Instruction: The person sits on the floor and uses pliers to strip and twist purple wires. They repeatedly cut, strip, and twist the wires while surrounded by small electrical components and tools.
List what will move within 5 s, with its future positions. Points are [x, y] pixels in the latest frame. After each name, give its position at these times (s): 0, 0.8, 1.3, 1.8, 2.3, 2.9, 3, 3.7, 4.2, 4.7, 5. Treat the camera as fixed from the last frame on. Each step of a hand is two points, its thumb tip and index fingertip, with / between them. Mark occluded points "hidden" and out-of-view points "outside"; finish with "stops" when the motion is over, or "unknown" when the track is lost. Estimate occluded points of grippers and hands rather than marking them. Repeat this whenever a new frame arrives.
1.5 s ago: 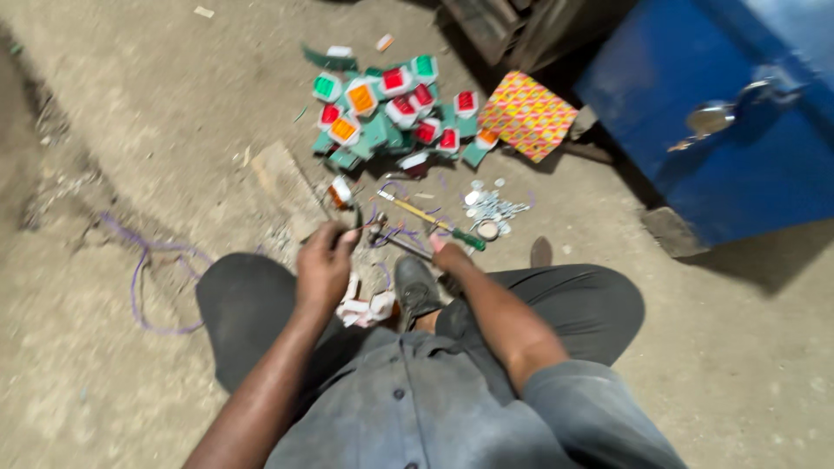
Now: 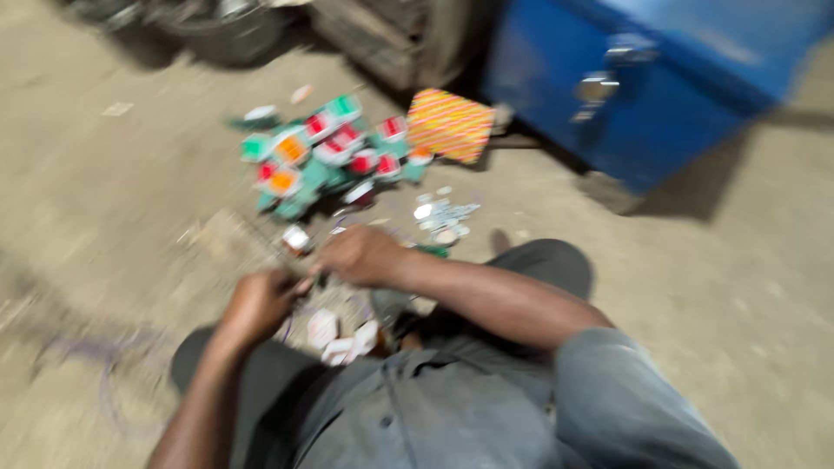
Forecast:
purple wire: [308, 281] [201, 326] [236, 304] [243, 307] [231, 301] [237, 294] [236, 296] [243, 300] [226, 307] [243, 304] [231, 315]
left hand: [306, 284]/[300, 284] [326, 280]/[328, 282] [321, 265]/[313, 267] [313, 260]/[307, 257] [324, 267]/[322, 257] [331, 275]/[333, 252] [332, 273]/[334, 252] [340, 269]/[343, 269] [342, 267]/[348, 270] [341, 277]/[338, 268] [335, 268]/[336, 267]
right hand: [325, 268]/[325, 266] [334, 262]/[331, 251] [339, 257]/[350, 255] [343, 236]/[351, 258] [346, 258]/[337, 269] [349, 256]/[341, 260] [349, 255]/[341, 258] [350, 276]/[349, 273] [349, 276]/[344, 269] [358, 269]/[353, 270] [340, 277]/[344, 266]

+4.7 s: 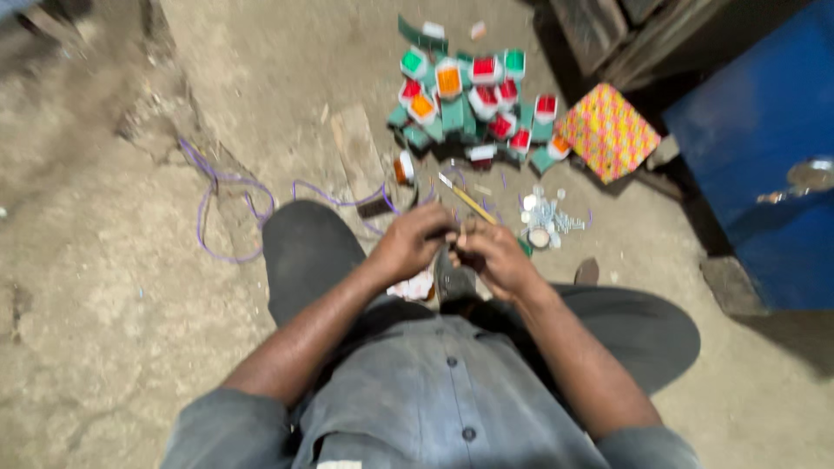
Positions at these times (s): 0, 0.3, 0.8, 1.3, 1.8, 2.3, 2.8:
purple wire: [453, 232] [445, 238] [441, 238] [437, 245] [438, 221] [380, 275] [380, 275]
left hand: [449, 236]/[451, 226] [442, 223]/[442, 223] [443, 231]/[438, 239] [442, 243]/[441, 233] [419, 210]/[415, 207] [295, 220]/[280, 202] [307, 385]/[318, 377]
right hand: [464, 237]/[458, 235] [450, 236]/[459, 228] [452, 240]/[455, 235] [449, 238]/[446, 240] [499, 194]/[501, 187] [493, 192]/[503, 177] [392, 327]/[373, 305]

